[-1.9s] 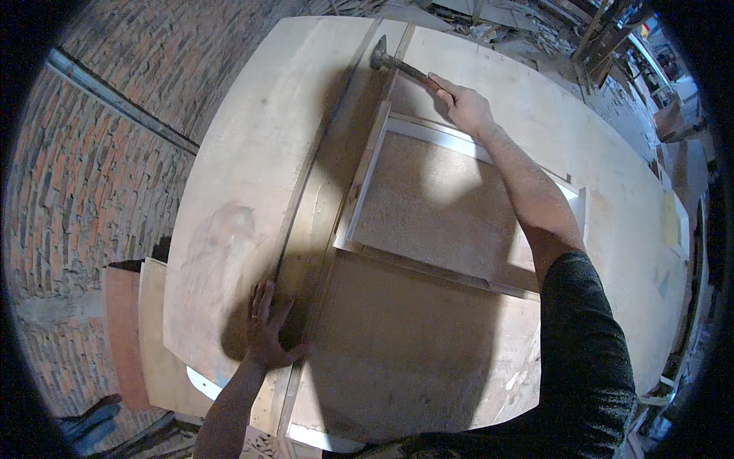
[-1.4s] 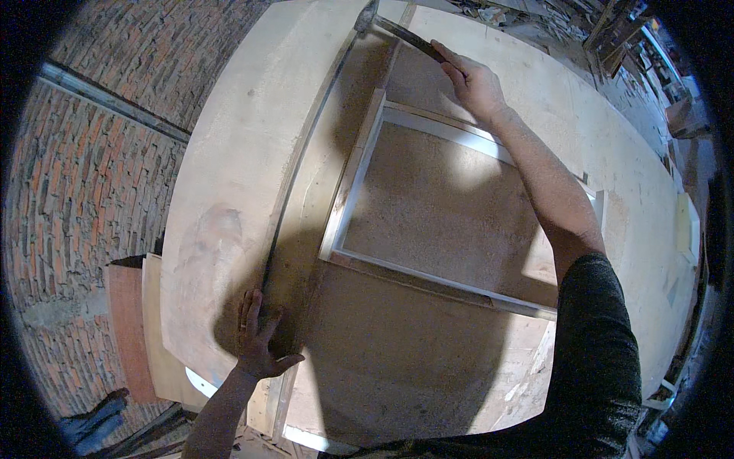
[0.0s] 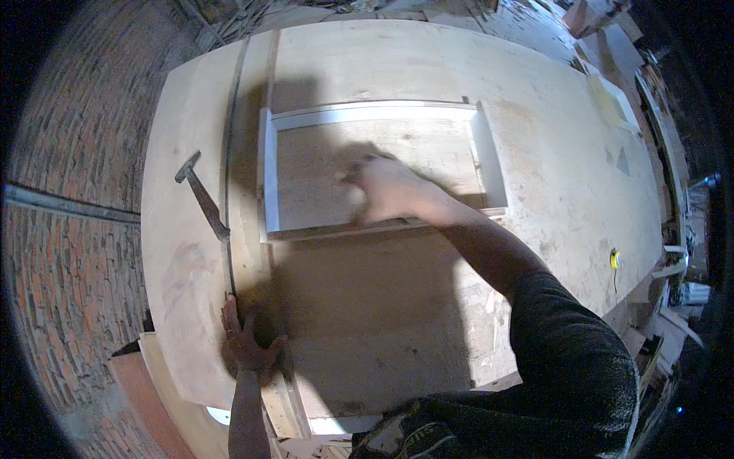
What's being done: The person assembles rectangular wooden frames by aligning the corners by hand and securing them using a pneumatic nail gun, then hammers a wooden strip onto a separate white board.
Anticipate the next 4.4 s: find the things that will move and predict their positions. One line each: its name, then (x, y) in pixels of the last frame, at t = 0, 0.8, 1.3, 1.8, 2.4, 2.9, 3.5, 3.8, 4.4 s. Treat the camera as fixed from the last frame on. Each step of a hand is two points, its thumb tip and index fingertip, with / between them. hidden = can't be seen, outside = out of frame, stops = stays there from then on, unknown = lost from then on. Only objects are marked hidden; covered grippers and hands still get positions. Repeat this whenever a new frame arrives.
rectangular wooden frame with white lining: (381, 170) (389, 187) (279, 302) (184, 338) (202, 314) (185, 323) stops
yellow tape measure: (615, 259) (615, 259) (615, 259) (615, 259) (615, 259) (615, 259) (615, 259) (606, 259) (591, 296)
left hand: (282, 339)/(251, 305) (285, 331)/(254, 303) (207, 413)/(213, 389) (197, 409)/(201, 403) (201, 389)/(204, 381) (305, 408)/(298, 404) (600, 311)/(607, 296) (601, 272)/(612, 257) (586, 302)/(596, 288)
right hand: (354, 217)/(347, 183) (421, 260)/(419, 245) (374, 361)/(359, 360) (201, 326)/(193, 324) (387, 422)/(383, 416) (479, 422)/(481, 417) (500, 427)/(499, 427) (473, 440)/(473, 439) (512, 416)/(510, 415)

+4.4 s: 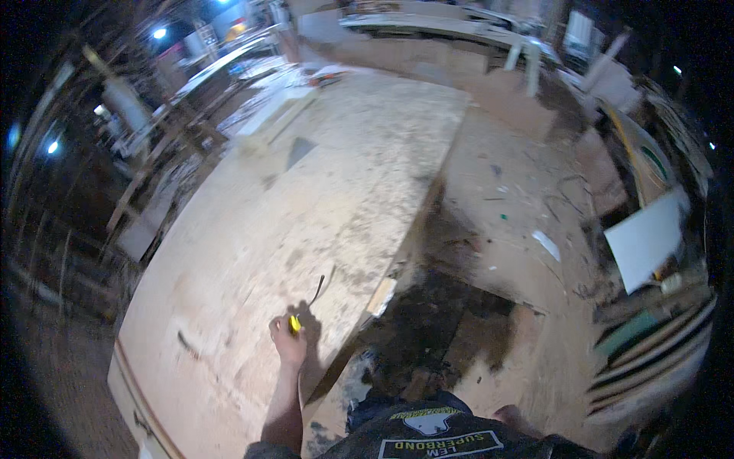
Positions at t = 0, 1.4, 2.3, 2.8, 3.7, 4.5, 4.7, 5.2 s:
yellow tape measure: (295, 324) outside hidden hidden hidden hidden hidden hidden
black power cord with plug: (328, 361) (328, 361) (328, 361) (371, 353) (388, 328) (383, 324) (393, 324) hidden
left hand: (301, 329)/(291, 313) outside outside outside outside/(290, 458) outside (307, 454)/(304, 451) (347, 413)/(346, 409)
right hand: (494, 405)/(494, 405) (353, 393)/(358, 394) (380, 454)/(386, 450) (406, 330)/(399, 331) (419, 315)/(414, 317) (387, 314)/(391, 314) (388, 312)/(395, 312) (463, 422)/(466, 425)

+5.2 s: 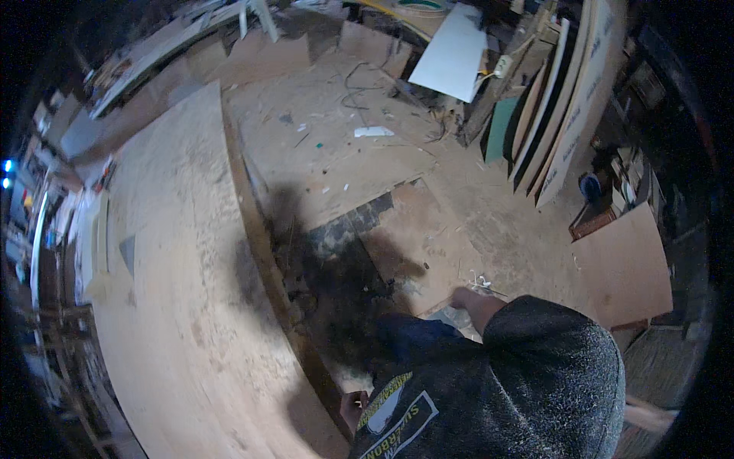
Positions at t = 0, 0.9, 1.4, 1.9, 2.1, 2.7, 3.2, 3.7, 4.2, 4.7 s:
long white board: (451, 54) (451, 54) (451, 54) (451, 54) (438, 51) (435, 30) (430, 37) (434, 49) (438, 45) (441, 60)
narrow white strip: hidden hidden hidden hidden hidden hidden (458, 23) (463, 35) (470, 52) (478, 61)
left hand: (365, 396)/(361, 394) (334, 185)/(330, 188) (314, 105)/(312, 107) (331, 80)/(329, 84) (333, 70)/(331, 74) (396, 38)/(397, 47) (415, 48)/(418, 57) (410, 61)/(413, 70) (399, 64)/(398, 71) (413, 37)/(418, 42)
right hand: (445, 305)/(450, 303) (430, 171)/(432, 174) (414, 184)/(416, 188) (418, 115)/(415, 123) (419, 97)/(414, 101) (421, 75)/(420, 84) (373, 117)/(366, 117) (442, 97)/(451, 104) (456, 94)/(458, 103) (468, 97)/(464, 100)

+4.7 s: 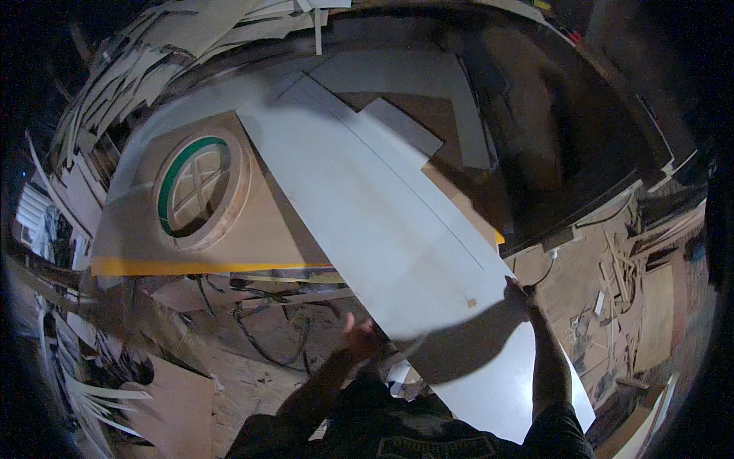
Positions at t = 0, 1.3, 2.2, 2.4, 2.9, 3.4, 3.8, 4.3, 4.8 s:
long white board: (401, 252) outside hidden hidden hidden hidden hidden hidden hidden
narrow white strip: (407, 163) hidden hidden hidden hidden hidden outside hidden hidden
left hand: (360, 314)/(385, 314) outside unknown
right hand: (516, 283)/(512, 287) (516, 332)/(507, 321) outside outside outside unknown

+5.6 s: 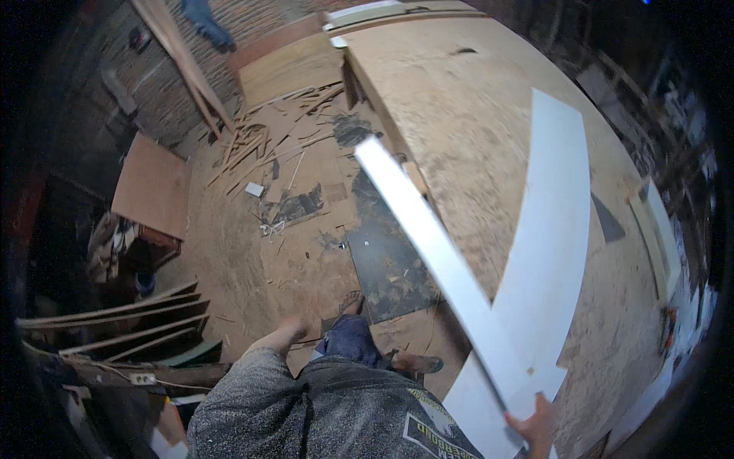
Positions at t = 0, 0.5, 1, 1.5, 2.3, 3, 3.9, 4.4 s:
long white board: (545, 270) (545, 270) (545, 270) (545, 270) (566, 259) (516, 179) (473, 145) (473, 145)
narrow white strip: (447, 270) (288, 178) (272, 99) stops
left hand: (320, 325)/(317, 316) (299, 329)/(296, 329) (295, 263)/(297, 258) (426, 236)/(427, 234) (546, 232)/(550, 240) (444, 103)/(448, 106) (288, 146)/(288, 149) (332, 68)/(330, 71)
right hand: (509, 417)/(535, 400) (345, 230)/(359, 200) (244, 206)/(247, 193) (445, 419)/(439, 409) (499, 436)/(502, 430) (534, 297)/(537, 290) (402, 151)/(400, 156) (414, 124)/(413, 125)

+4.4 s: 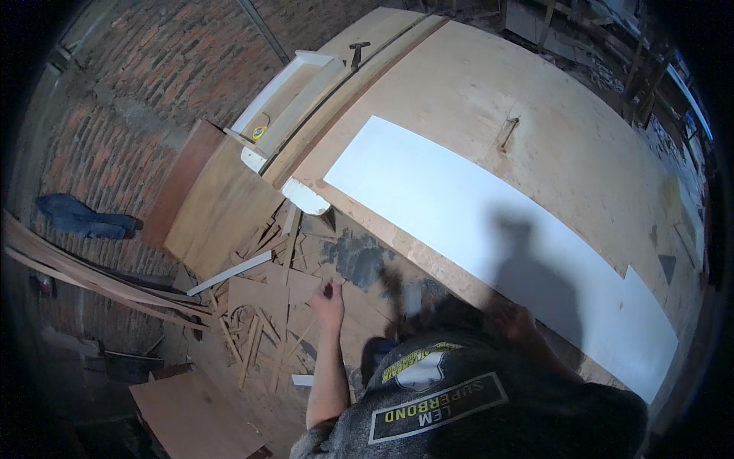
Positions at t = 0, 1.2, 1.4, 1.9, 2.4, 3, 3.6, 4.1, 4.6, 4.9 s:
long white board: (510, 229) (489, 247) (485, 239) (480, 241) (477, 240) (484, 231) (485, 224) (470, 222) stops
left hand: (337, 281)/(332, 280) (334, 161)/(328, 162) (337, 152)/(327, 138) (349, 188)/(361, 156) (347, 185)/(361, 156) (354, 178)/(368, 150) (358, 166)/(364, 140) (312, 154)/(310, 153) (305, 158)/(304, 157) (303, 159)/(301, 158)
right hand: (510, 305)/(506, 304) (517, 300)/(513, 295) (506, 291)/(498, 289) (496, 282)/(489, 282) (494, 282)/(486, 283) (500, 276)/(492, 276) (497, 266)/(491, 267) (493, 288)/(503, 289) (506, 288)/(498, 288) (506, 295)/(500, 297)

